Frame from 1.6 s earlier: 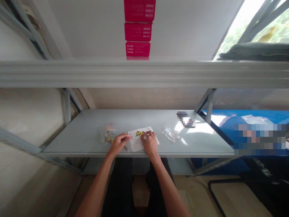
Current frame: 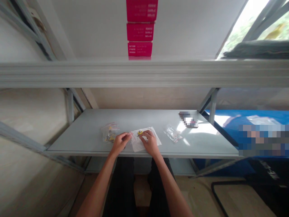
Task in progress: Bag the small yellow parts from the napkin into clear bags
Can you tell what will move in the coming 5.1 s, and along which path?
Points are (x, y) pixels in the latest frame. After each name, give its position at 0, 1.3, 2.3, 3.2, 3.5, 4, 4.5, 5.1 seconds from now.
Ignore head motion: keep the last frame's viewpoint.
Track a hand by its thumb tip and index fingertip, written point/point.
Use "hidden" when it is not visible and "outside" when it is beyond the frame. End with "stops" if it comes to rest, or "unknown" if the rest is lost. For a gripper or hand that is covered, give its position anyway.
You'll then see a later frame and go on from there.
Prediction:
small clear zip bag: (129, 142) (129, 143) (135, 144) (134, 148) (134, 148) stops
right hand: (141, 137)/(139, 137) (145, 135)/(142, 134) (142, 141)/(140, 143) (136, 139)/(136, 143) (135, 139)/(135, 143) stops

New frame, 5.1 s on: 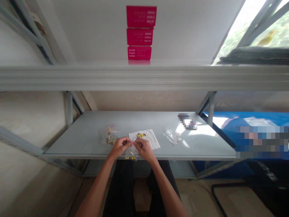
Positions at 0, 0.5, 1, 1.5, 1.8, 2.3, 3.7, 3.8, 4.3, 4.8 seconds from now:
small clear zip bag: (131, 151) (132, 151) (131, 152) (131, 153) (133, 150) (130, 151) (113, 137) stops
small clear zip bag: hidden hidden hidden hidden hidden hidden (159, 131) (140, 136) (134, 138) (132, 143)
left hand: (133, 142)/(132, 144) (133, 143)/(132, 143) (133, 143)/(133, 143) (134, 143)/(133, 145) (132, 141)/(131, 142) (131, 140)/(131, 142) (137, 139)/(136, 130) (142, 139)/(138, 129) (132, 139)/(130, 133) (136, 143)/(135, 136)
right hand: (134, 142)/(134, 146) (135, 142)/(135, 146) (134, 143)/(133, 146) (136, 143)/(135, 148) (138, 140)/(137, 144) (136, 141)/(134, 145) (159, 129)/(158, 126) (147, 131)/(145, 129) (139, 137)/(137, 138) (135, 138)/(133, 137)

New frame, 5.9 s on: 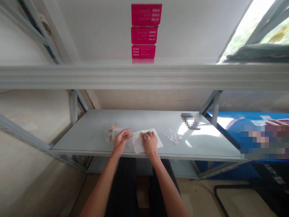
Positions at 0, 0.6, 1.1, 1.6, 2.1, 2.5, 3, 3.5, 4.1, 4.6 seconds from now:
left hand: (131, 135)/(130, 129) (135, 137)/(134, 133) (136, 138)/(134, 134) (130, 133)/(130, 137) (130, 134)/(131, 137) (132, 135)/(132, 136) (135, 136)/(135, 138) (131, 134)/(131, 136) (134, 135)/(135, 138) (133, 135)/(134, 138)
right hand: (144, 136)/(142, 135) (142, 135)/(139, 135) (138, 137)/(136, 138) (145, 135)/(143, 132) (142, 137)/(139, 136) (139, 138)/(137, 138) (140, 135)/(139, 136) (143, 136)/(140, 136) (142, 134)/(138, 133) (141, 136)/(139, 136)

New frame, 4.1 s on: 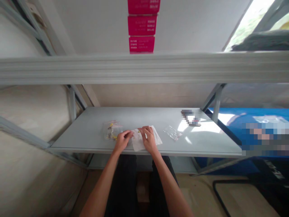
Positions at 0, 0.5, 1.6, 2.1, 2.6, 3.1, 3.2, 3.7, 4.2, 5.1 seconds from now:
small clear zip bag: (130, 139) (129, 138) (132, 139) (135, 143) (131, 146) stops
left hand: (133, 133)/(133, 135) (132, 132)/(133, 135) (134, 134)/(134, 134) (128, 130)/(131, 131) (132, 135)/(133, 136) (134, 136)/(134, 137) (134, 136)/(133, 138) (135, 138)/(134, 138) (133, 137)/(133, 137) (132, 136)/(131, 137)
right hand: (141, 131)/(137, 130) (140, 133)/(138, 134) (136, 134)/(135, 136) (134, 141)/(138, 146) (134, 136)/(135, 138) stops

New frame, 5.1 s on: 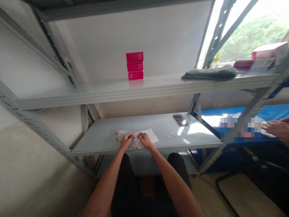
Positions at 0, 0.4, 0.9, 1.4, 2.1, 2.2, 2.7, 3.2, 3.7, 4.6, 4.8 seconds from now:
small clear zip bag: (136, 142) (136, 143) (124, 136) (123, 133) stops
small clear zip bag: (168, 134) (168, 134) (168, 134) (146, 131) (135, 140) stops
left hand: (135, 135)/(135, 137) (135, 136)/(134, 138) (123, 130)/(123, 132) (140, 130)/(140, 126) (135, 135)/(134, 134) (136, 136)/(135, 134) (135, 134)/(134, 130) (138, 136)/(137, 133) stops
right hand: (138, 136)/(137, 139) (138, 136)/(138, 141) (167, 129)/(172, 127) (149, 130)/(148, 126) (146, 133)/(145, 134) (146, 133)/(144, 134) (146, 133)/(144, 134) (142, 133)/(139, 133) (143, 132)/(140, 130) (139, 136)/(138, 137) (140, 135)/(137, 135)

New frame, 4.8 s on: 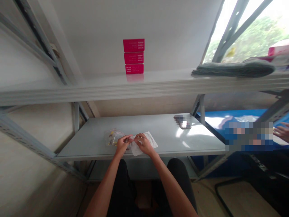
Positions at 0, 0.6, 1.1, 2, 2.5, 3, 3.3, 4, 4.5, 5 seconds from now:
right hand: (137, 139)/(134, 139) (146, 137)/(143, 136) (140, 137)/(138, 136) (143, 137)/(140, 137) (140, 136)/(138, 137) (143, 136)/(141, 136) (142, 136)/(140, 137) (141, 138)/(138, 138) (138, 137)/(136, 139) (138, 139)/(136, 142)

